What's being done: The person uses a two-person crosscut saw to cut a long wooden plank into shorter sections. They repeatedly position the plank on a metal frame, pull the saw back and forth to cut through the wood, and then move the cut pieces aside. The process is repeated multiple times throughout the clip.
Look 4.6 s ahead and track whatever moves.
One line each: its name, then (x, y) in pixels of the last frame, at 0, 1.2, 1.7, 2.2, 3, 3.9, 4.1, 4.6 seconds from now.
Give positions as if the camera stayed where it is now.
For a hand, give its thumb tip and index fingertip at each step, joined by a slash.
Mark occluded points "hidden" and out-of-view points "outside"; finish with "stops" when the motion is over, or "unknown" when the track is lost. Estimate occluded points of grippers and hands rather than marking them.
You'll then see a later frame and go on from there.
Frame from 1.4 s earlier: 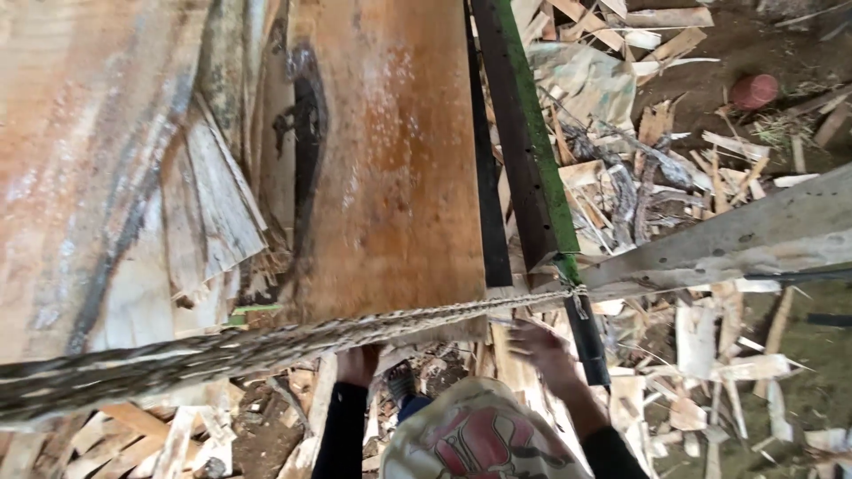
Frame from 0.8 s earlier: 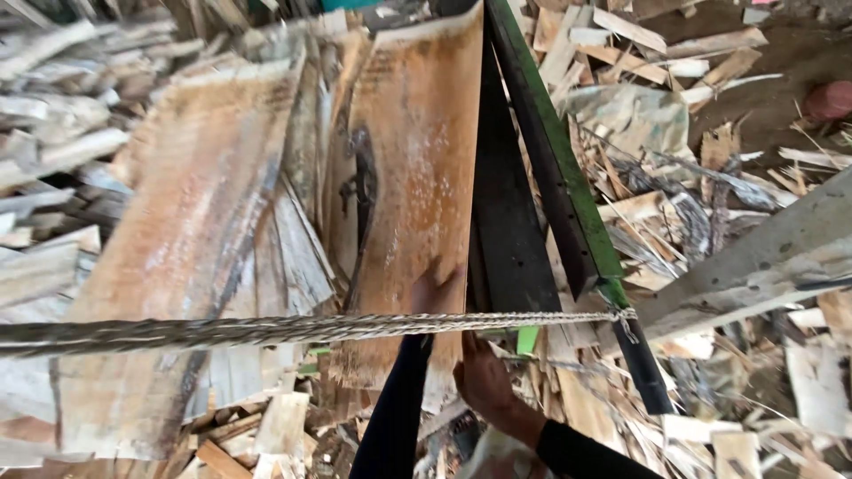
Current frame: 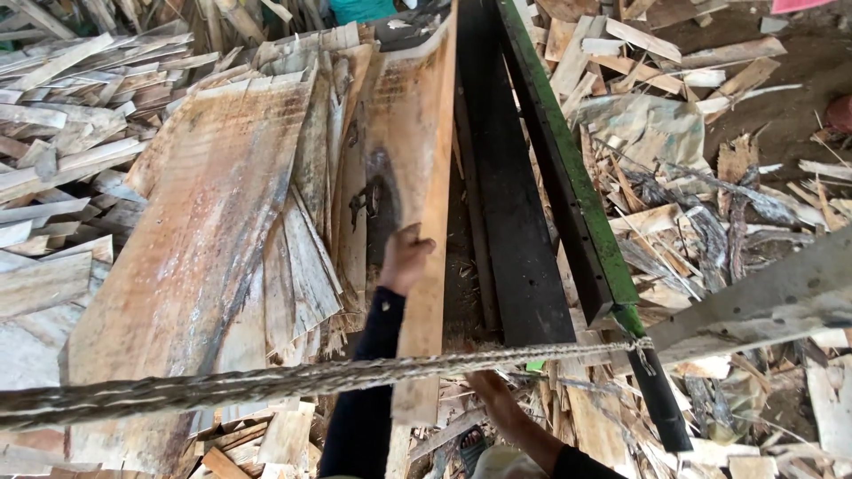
tan wood veneer sheet with a notched edge: (410, 200) (405, 261) (430, 250) (427, 234) (424, 244) (419, 219) (415, 213) (424, 214)
long green cutter blade with black handle: (562, 180) (562, 180) (562, 180) (562, 180) (562, 180) (529, 162) (527, 165) (527, 180)
left hand: (427, 243)/(421, 227) (346, 371)/(344, 354) (370, 408)/(371, 390) (370, 406)/(383, 388) (379, 417)/(376, 389) (351, 374)/(362, 354) (364, 371)/(369, 349) (381, 350)/(386, 335)
right hand: (463, 382)/(460, 370) (541, 364)/(542, 351) (541, 379)/(548, 373) (542, 371)/(553, 362) (604, 362)/(594, 349) (597, 372)/(607, 358) (598, 369)/(605, 352) (596, 373)/(599, 352)

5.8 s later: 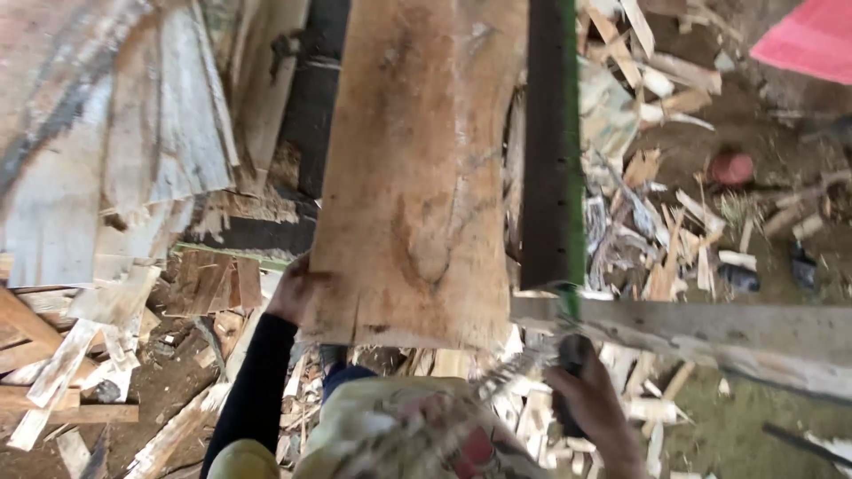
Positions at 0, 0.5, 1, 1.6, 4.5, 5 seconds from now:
tan wood veneer sheet with a notched edge: (419, 133) (446, 96) (448, 89) (448, 99) outside outside
left hand: (325, 273)/(331, 254) (356, 212)/(359, 184) (365, 195)/(366, 180) (360, 198)/(358, 179) outside (6, 334)/(34, 303)
right hand: (547, 363)/(559, 346) (541, 360)/(556, 353) (530, 355)/(548, 345) (509, 347)/(519, 341) (354, 310)/(360, 287) outside

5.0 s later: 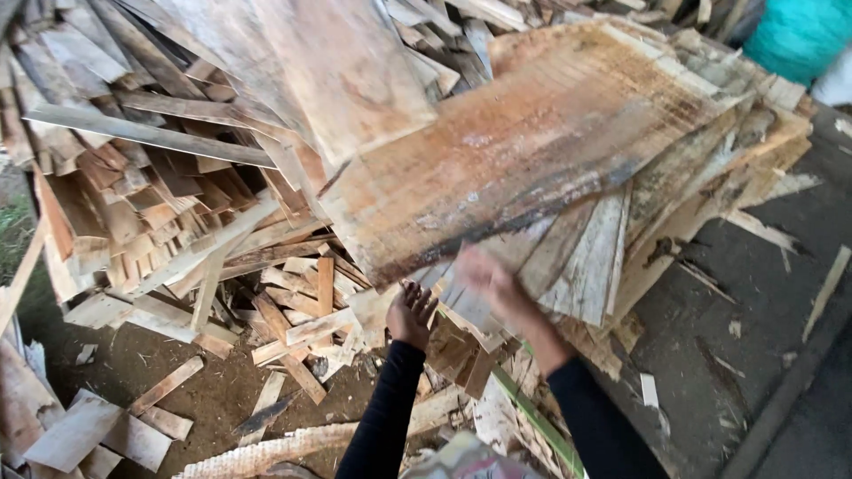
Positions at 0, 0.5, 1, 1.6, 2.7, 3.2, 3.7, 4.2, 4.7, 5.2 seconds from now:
wide orange-brown veneer sheet with white speckles: (519, 146) (509, 160) (592, 224) (621, 268) (840, 435) (834, 424) (810, 433) (778, 407) (751, 385) (747, 387)
left hand: (397, 291)/(414, 282) (371, 280)/(376, 277) (542, 428)/(552, 428) (473, 380)/(479, 370) outside outside outside unknown
right hand: (459, 278)/(457, 261) (517, 410)/(514, 397) (609, 375)/(570, 354) (648, 434)/(672, 428) outside outside outside outside outside outside

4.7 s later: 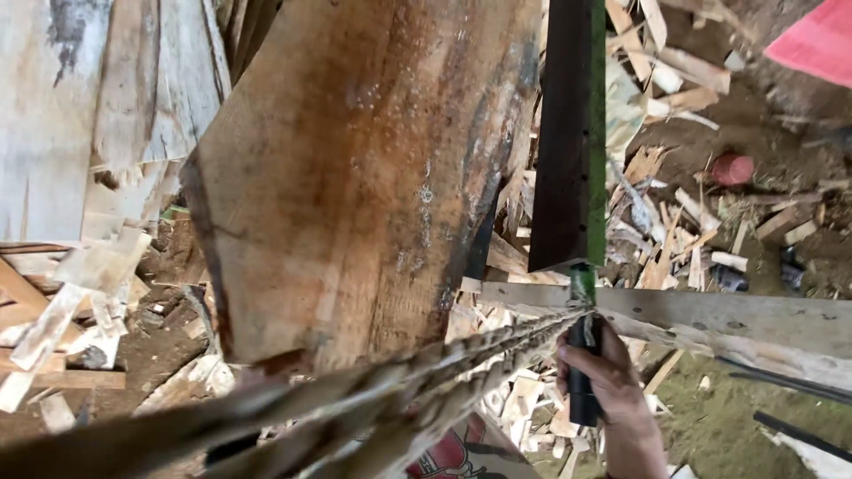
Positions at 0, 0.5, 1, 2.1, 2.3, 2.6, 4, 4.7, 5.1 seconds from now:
wide orange-brown veneer sheet with white speckles: (366, 146) (375, 149) (378, 174) (422, 127) (413, 102) (398, 112) (430, 80) (429, 118) (430, 135)
long green cutter blade with black handle: (572, 133) (564, 146) (583, 135) (601, 144) (579, 123) (573, 99) (542, 128) (596, 132) (596, 132)
left hand: (279, 413)/(298, 403) (284, 348)/(303, 342) (323, 401)/(329, 386) (354, 313)/(364, 306) (353, 284)/(362, 279) (346, 297)/(360, 290) (388, 241)/(392, 236) (361, 330)/(363, 316) (306, 293)/(310, 299)
right hand: (570, 349)/(572, 331) (556, 346)/(560, 330) (589, 348)/(594, 324) (563, 368)/(572, 346) (554, 355)/(562, 332) (564, 337)/(571, 321) (493, 331)/(511, 317) (486, 348)/(486, 337) (461, 342)/(468, 323)

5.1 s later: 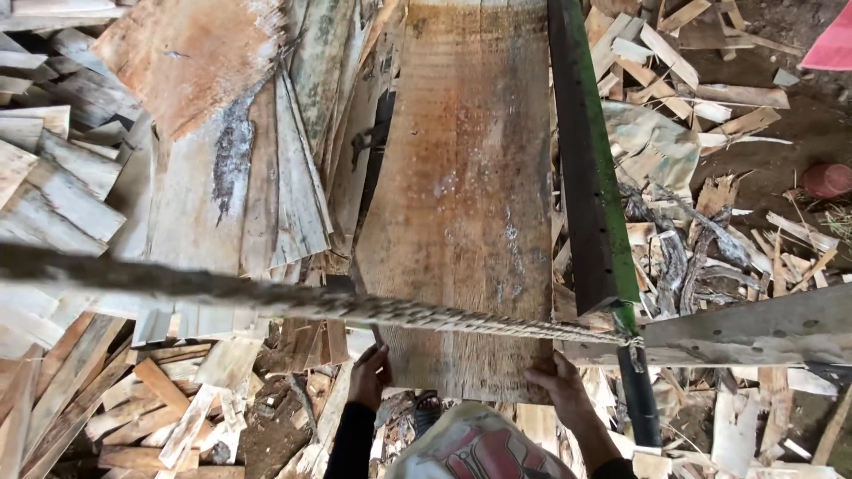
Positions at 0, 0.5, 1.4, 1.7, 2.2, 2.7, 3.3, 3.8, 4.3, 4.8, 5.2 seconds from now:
wide orange-brown veneer sheet with white speckles: (459, 200) (475, 178) (460, 171) (464, 174) (460, 161) (459, 158) (453, 159) (466, 162) (464, 160) (461, 204) (473, 210)
long green cutter blade with black handle: (590, 166) (590, 166) (590, 166) (590, 166) (585, 153) (572, 166) (555, 174) (577, 186) (575, 165) (566, 157) (566, 157)
left hand: (384, 348)/(387, 353) (429, 325)/(436, 324) (339, 343)/(377, 321) (384, 340)/(393, 341) (405, 320)/(398, 310) (418, 292)/(414, 298) (419, 282)/(414, 291) (425, 282)/(426, 286) (417, 296)/(413, 297) (364, 395)/(376, 386) (380, 311)/(377, 301)
right hand: (526, 371)/(530, 354) (501, 333)/(503, 308) (465, 364)/(466, 349) (598, 367)/(584, 363) (620, 352)/(621, 344) (593, 350)/(601, 343) (575, 353)/(585, 346) (592, 359)/(602, 355) (591, 353)/(601, 357) (566, 367)/(564, 357) (538, 359)/(538, 354)

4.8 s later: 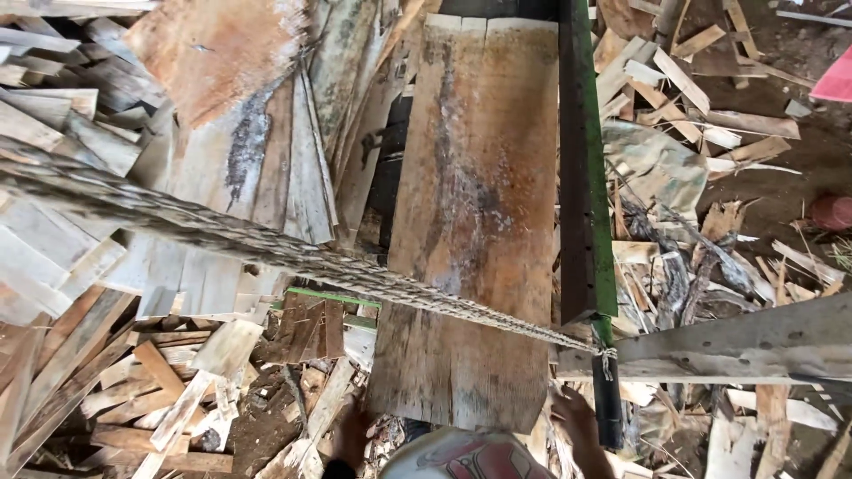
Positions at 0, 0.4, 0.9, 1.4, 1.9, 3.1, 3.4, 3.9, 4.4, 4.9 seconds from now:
wide orange-brown veneer sheet with white speckles: (475, 220) (487, 227) (468, 220) (319, 195) outside stops
bundle of pale veneer strips with a dark bark patch: (246, 173) (246, 173) (246, 173) (246, 173) (246, 173) (246, 173) (246, 173) (246, 173) (229, 175) (262, 221)
left hand: (363, 397)/(375, 390) (387, 317)/(385, 306) (396, 317)/(386, 316) (253, 381)/(261, 356) (149, 392)/(177, 376) (257, 290)/(260, 282) (246, 233)/(251, 228) (242, 243)/(215, 237) (218, 299)/(207, 301) (297, 307)/(305, 303)
right hand: (565, 391)/(564, 381) (537, 381)/(538, 375) (523, 383)/(519, 376) (465, 324)/(463, 318) (219, 350)/(203, 331) (368, 321)/(373, 321) (385, 268)/(395, 254) (392, 280)/(398, 268) (405, 294)/(408, 283) (416, 249)/(416, 255)

